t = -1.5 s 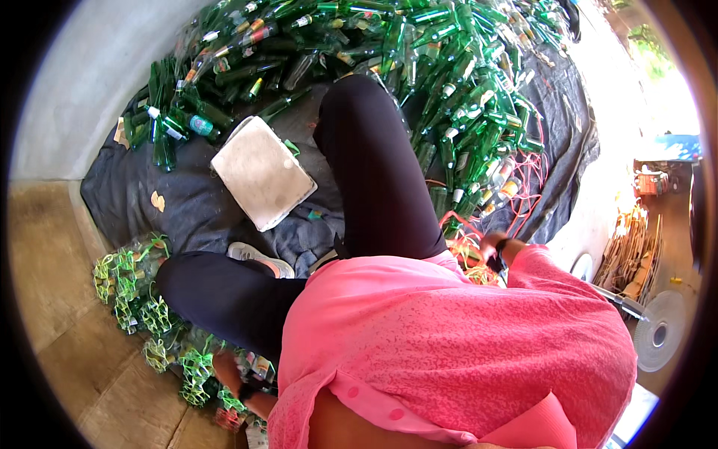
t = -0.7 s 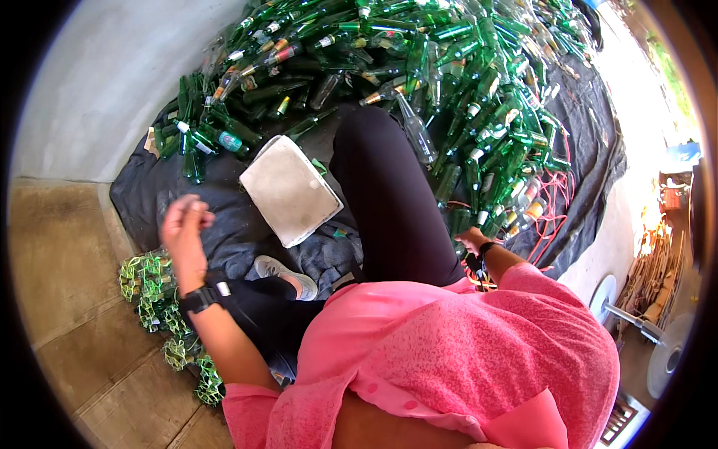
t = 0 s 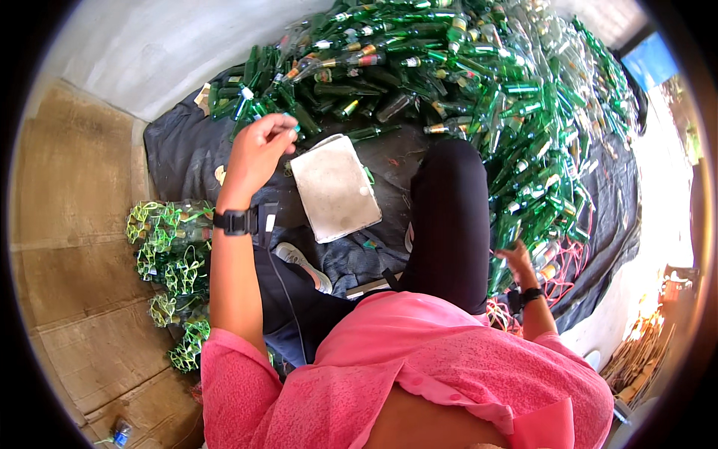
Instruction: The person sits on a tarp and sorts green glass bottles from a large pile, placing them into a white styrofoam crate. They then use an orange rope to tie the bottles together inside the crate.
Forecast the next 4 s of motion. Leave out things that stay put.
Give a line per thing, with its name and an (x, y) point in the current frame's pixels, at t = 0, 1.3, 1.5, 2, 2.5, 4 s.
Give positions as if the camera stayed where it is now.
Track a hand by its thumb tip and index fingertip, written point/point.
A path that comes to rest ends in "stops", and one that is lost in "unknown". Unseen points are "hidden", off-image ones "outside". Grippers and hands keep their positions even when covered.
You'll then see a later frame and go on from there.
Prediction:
green glass bottle: (507, 232) (306, 169) (308, 175) (316, 174) (332, 212) (334, 217)
left hand: (291, 134)/(295, 126) (316, 158)/(306, 146) (312, 162)/(304, 151) (318, 162)/(311, 154) (335, 209)/(330, 196) (317, 227)/(321, 194)
right hand: (497, 253)/(510, 243) (339, 120)/(337, 129) (342, 118)/(338, 121) (339, 115)/(342, 120) (336, 119)/(333, 122) (526, 81)/(511, 78)

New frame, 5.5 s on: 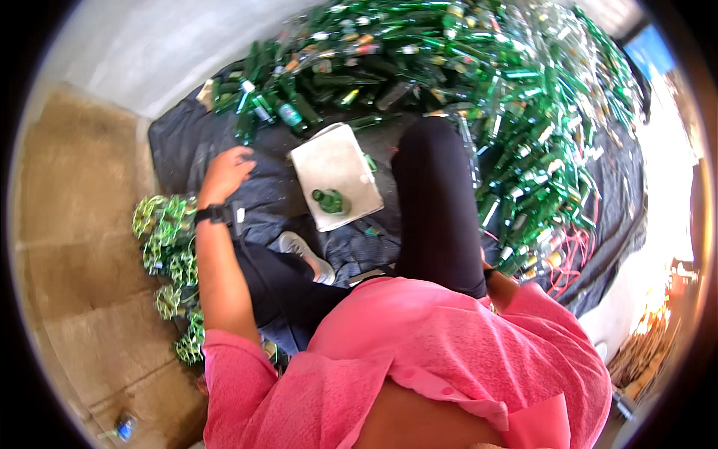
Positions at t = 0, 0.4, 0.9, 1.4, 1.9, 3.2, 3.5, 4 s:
green glass bottle: (329, 201) (329, 201) (329, 201) (329, 201) (329, 201) (343, 194) stops
green glass bottle: hidden hidden hidden (563, 110) (438, 9) (346, 166) (345, 167) (335, 170)
left hand: (252, 165)/(251, 155) (255, 147)/(253, 138) (267, 101)/(269, 93) (279, 95)/(284, 92) (276, 107)/(279, 104) (335, 195)/(332, 188) (332, 194)/(331, 186) (325, 201)/(328, 191)
right hand: (457, 247)/(457, 236) (483, 230)/(489, 225) (514, 212)/(519, 207) (572, 134)/(579, 134) outside (328, 153)/(334, 144) (327, 154)/(332, 145) (323, 169)/(326, 158)

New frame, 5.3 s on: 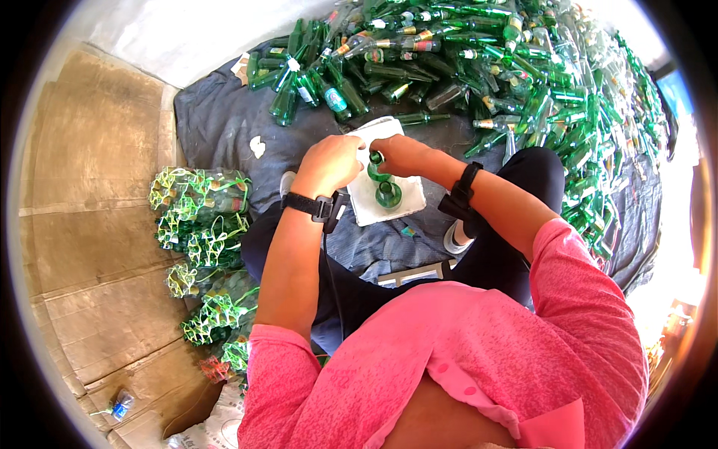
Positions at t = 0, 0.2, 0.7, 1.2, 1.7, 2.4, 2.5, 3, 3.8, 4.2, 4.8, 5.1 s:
green glass bottle: hidden hidden hidden hidden (567, 203) (570, 195) (570, 193) (589, 178) (458, 33) (402, 100) (380, 136) (374, 141)
left hand: (356, 163)/(360, 150) (356, 137)/(356, 124) (321, 97)/(320, 92) (321, 100)/(319, 94) (327, 106)/(325, 101) (335, 112)/(333, 107) (334, 115)/(331, 110) (289, 70)/(329, 67) (278, 71)/(305, 71) (292, 76)/(298, 78) (313, 77)/(315, 81) (305, 78)/(308, 82)
right hand: (381, 168)/(375, 152) (388, 148)/(383, 134) (452, 64)/(442, 59) (569, 162)/(566, 163) (544, 210)/(543, 209) (555, 190)/(553, 195) (556, 187)/(554, 193) (573, 183)/(571, 189) (508, 20)/(521, 37) (415, 71)/(430, 72) (378, 119)/(391, 110) (371, 128)/(383, 118)

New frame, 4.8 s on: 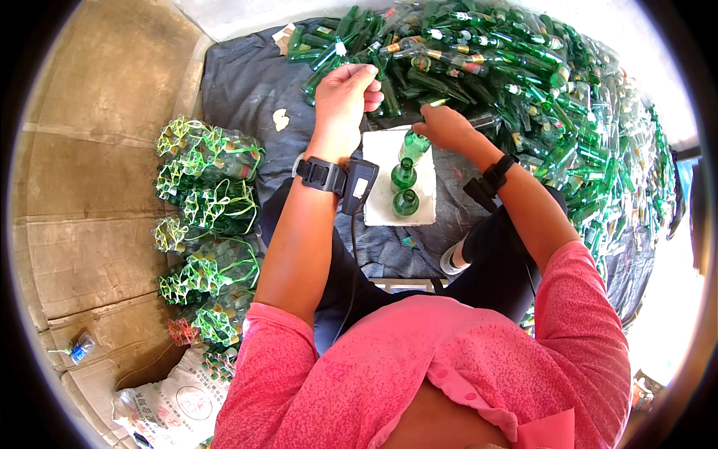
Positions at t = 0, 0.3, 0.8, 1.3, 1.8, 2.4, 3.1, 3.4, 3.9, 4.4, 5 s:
green glass bottle: (415, 145) (407, 147) stops
left hand: (374, 69)/(374, 73) (367, 67)/(367, 72) (364, 65)/(366, 72) (374, 71)/(376, 75) (376, 72)/(379, 76) (378, 72)/(380, 77) (359, 68)/(362, 70) (367, 73)/(370, 76) stops
right hand: (417, 128)/(430, 122) (407, 134)/(420, 127) (399, 142)/(410, 135) (399, 144)/(407, 132) (401, 146)/(406, 130) (420, 130)/(421, 109) (595, 98)/(582, 87) (591, 171)/(588, 170) (535, 252)/(534, 258) (505, 284)/(503, 287) (547, 293)/(544, 293)

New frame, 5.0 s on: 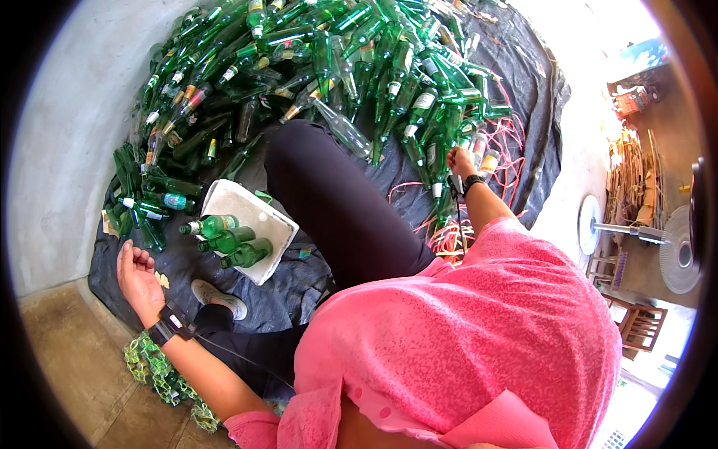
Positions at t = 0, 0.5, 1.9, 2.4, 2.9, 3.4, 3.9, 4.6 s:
green glass bottle: (452, 126) (452, 121) (466, 125) (438, 94) (275, 21) (157, 142) (182, 189) (184, 204)
left hand: (125, 246)/(129, 241) (130, 240)/(133, 238) (122, 246)/(123, 240) (125, 238)/(129, 233) (139, 237)/(143, 231) (159, 243)/(159, 240) (172, 257)/(169, 251) (177, 259)/(171, 253)
right hand: (452, 145)/(450, 148) (458, 129)/(450, 136) (485, 131)/(482, 133) (468, 92)/(469, 108) outside/(352, 7) (163, 76)/(180, 77) (175, 151)/(187, 138) (176, 189)/(184, 174)

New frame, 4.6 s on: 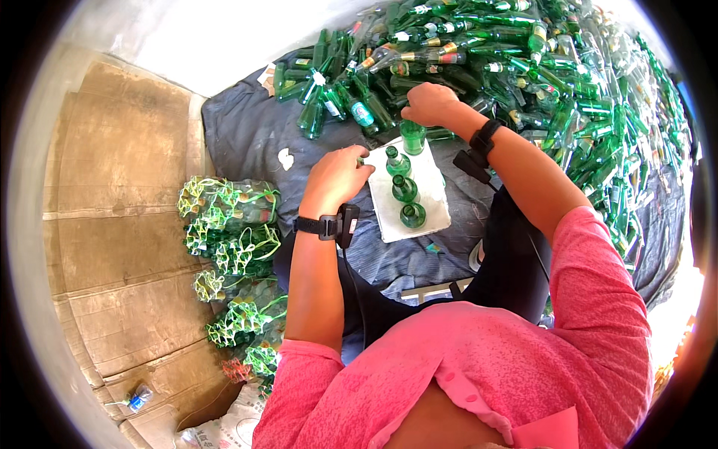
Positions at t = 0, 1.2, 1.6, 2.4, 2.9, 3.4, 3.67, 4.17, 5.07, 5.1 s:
green glass bottle: (413, 134) (390, 142) stops
left hand: (370, 169)/(363, 158) (367, 166)/(361, 156) (366, 167)/(360, 156) (363, 165)/(359, 155) (366, 162)/(363, 152) (370, 161)/(365, 151) (360, 157)/(357, 147) (371, 158)/(370, 146) (367, 178)/(363, 163) (366, 178)/(363, 163)
right hand: (408, 114)/(419, 109) (382, 133)/(385, 122) (387, 133)/(384, 119) (385, 129)/(385, 116) (396, 159)/(389, 147) (400, 159)/(391, 145) (422, 70)/(413, 65) (567, 227)/(568, 230) (533, 271)/(531, 274) (533, 273)/(531, 275)

